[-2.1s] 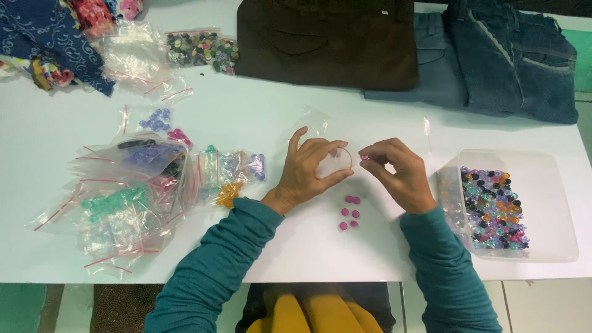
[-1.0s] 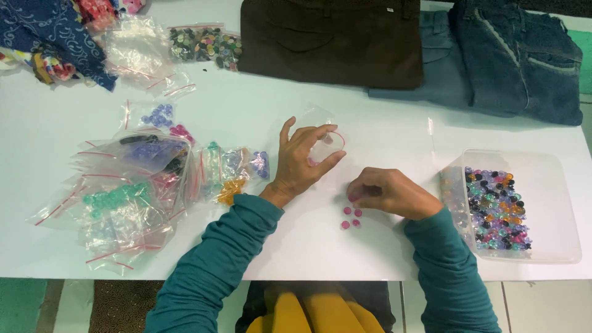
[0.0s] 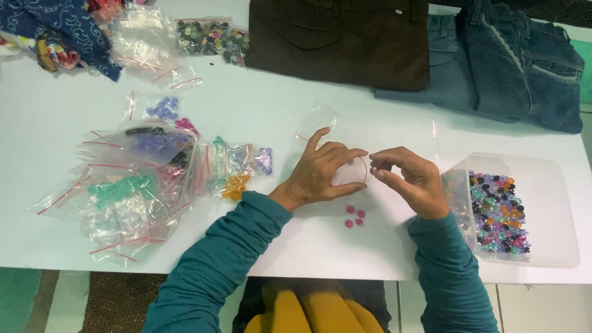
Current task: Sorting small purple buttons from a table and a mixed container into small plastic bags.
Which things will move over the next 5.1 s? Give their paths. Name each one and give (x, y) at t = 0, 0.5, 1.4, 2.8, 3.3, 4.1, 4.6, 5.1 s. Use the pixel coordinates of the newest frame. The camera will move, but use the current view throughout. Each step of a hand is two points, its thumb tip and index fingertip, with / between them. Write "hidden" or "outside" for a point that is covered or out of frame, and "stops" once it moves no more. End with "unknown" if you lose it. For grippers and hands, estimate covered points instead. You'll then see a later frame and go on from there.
small clear zip bag: (350, 172) (326, 133) (355, 168) (342, 154) (353, 171) (350, 158) (361, 153) (371, 158)
pair of pink buttons: (355, 212) (356, 210) (374, 169) hidden hidden hidden hidden hidden
pair of pink buttons: (354, 223) (354, 223) (354, 223) (375, 178) hidden hidden hidden hidden
left hand: (366, 187)/(366, 153) (337, 135)/(331, 114) (370, 183)/(368, 149) (359, 166)/(353, 133) (370, 187)/(367, 152) (363, 167)/(346, 145) (361, 172)/(359, 151) (362, 177)/(362, 162)
right hand: (375, 173)/(371, 158) (356, 211)/(347, 197) (383, 170)/(383, 157) (373, 185)/(369, 169) (384, 171)/(383, 158) (354, 170)/(356, 170) (358, 162)/(360, 149) (369, 159)/(368, 153)

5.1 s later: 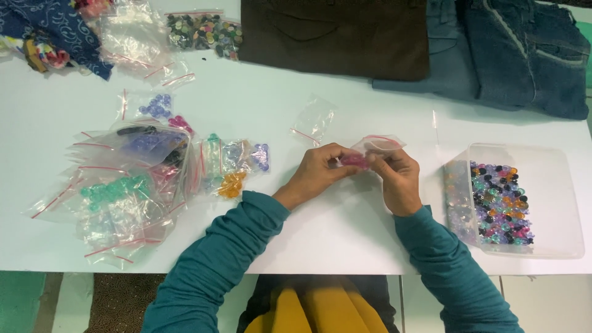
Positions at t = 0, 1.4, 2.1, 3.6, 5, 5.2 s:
small clear zip bag: (368, 153) (361, 145) (369, 156) (360, 166) (273, 78) (258, 93)
left hand: (360, 172)/(360, 157) (357, 157)/(352, 159) (362, 170)/(355, 171) (360, 163)/(357, 163) (224, 77)/(230, 71) (198, 71)/(185, 50)
right hand: (366, 154)/(365, 148) (357, 160)/(357, 156) (382, 148)/(376, 154) (377, 155)/(368, 157) (251, 109)/(244, 93) (233, 119)/(234, 122)

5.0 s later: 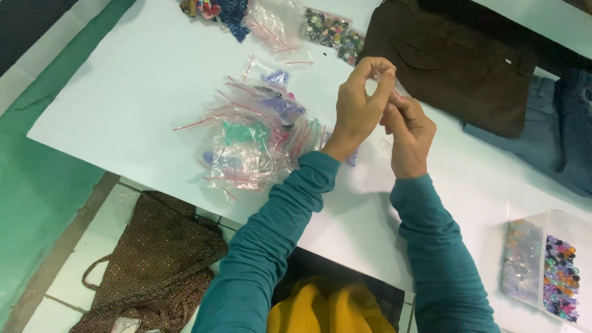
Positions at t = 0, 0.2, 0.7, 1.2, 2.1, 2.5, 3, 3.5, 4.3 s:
small clear zip bag: (392, 91) (372, 99) (327, 117) stops
left hand: (388, 73)/(392, 70) (376, 60)/(372, 41) (421, 84)/(427, 73) (550, 213)/(572, 221) (549, 243)/(553, 246) (544, 241)/(546, 245) (549, 242)/(550, 245) (544, 241)/(546, 246) (534, 237)/(539, 234)
right hand: (388, 108)/(385, 93) (358, 111)/(356, 115) (365, 156)/(362, 143) (579, 263)/(575, 250) outside/(591, 270) (575, 267)/(568, 256) (572, 264)/(573, 261) (580, 267)/(569, 257) (532, 249)/(535, 244)

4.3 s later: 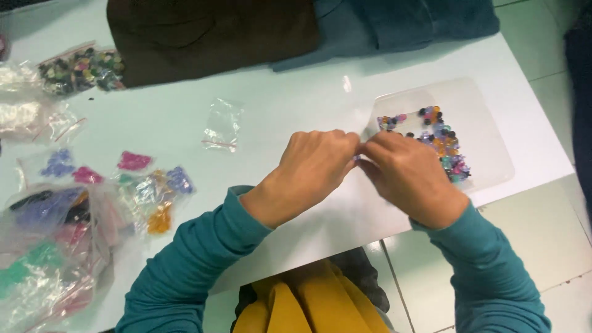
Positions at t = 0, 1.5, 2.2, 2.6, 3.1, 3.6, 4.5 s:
left hand: (347, 159)/(347, 154) (409, 135)/(410, 140) (394, 126)/(399, 122) (291, 205)/(287, 196) (290, 204)/(288, 191) (407, 145)/(409, 144) (403, 123)/(406, 136)
right hand: (365, 161)/(363, 157) (435, 145)/(429, 146) (432, 131)/(433, 123) (315, 204)/(310, 199) (309, 205)/(303, 195) (430, 160)/(430, 153) (430, 137)/(436, 130)

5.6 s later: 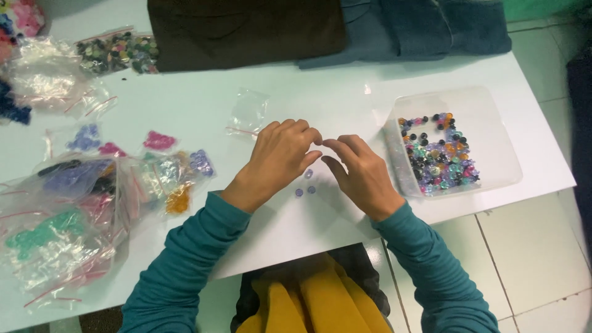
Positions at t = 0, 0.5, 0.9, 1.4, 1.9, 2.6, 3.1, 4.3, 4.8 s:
small purple button: hidden hidden hidden hidden (376, 162) (298, 213) hidden hidden hidden
small purple button: hidden hidden hidden hidden (450, 149) (311, 213) stops
left hand: (317, 153)/(316, 142) (429, 145)/(431, 140) (426, 143)/(427, 144) (426, 139)/(429, 141) (372, 162)/(361, 154) (297, 218)/(294, 203) (404, 174)/(412, 166) (419, 136)/(425, 130) (388, 143)/(390, 134)
right hand: (328, 154)/(322, 142) (460, 143)/(456, 134) (455, 158)/(448, 149) (450, 151)/(447, 149) (452, 153)/(456, 147) (322, 209)/(314, 204) (447, 171)/(444, 162) (446, 147)/(438, 143) (438, 146)/(432, 142)

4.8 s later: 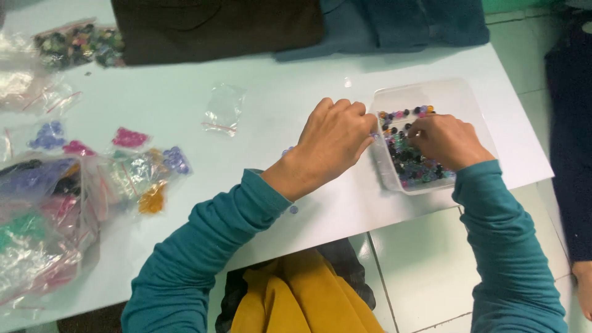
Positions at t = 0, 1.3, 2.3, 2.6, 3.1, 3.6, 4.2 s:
small clear zip bag: (223, 110) (223, 110) (223, 110) (223, 110) (243, 111) (255, 105) (258, 121)
small purple button: (375, 136) (281, 140) (278, 137) (276, 138) (276, 138) hidden hidden
left hand: (366, 138)/(369, 129) (280, 144)/(277, 133) (275, 139)/(276, 132) (255, 126)/(256, 119) (239, 125)/(236, 123) (244, 117)/(255, 116) (253, 126)/(238, 94)
right hand: (418, 141)/(412, 136) (300, 135)/(295, 128) (307, 135)/(297, 126) (306, 133)/(294, 128) (298, 127)/(288, 125) (265, 131)/(261, 125) (275, 122)/(265, 119)

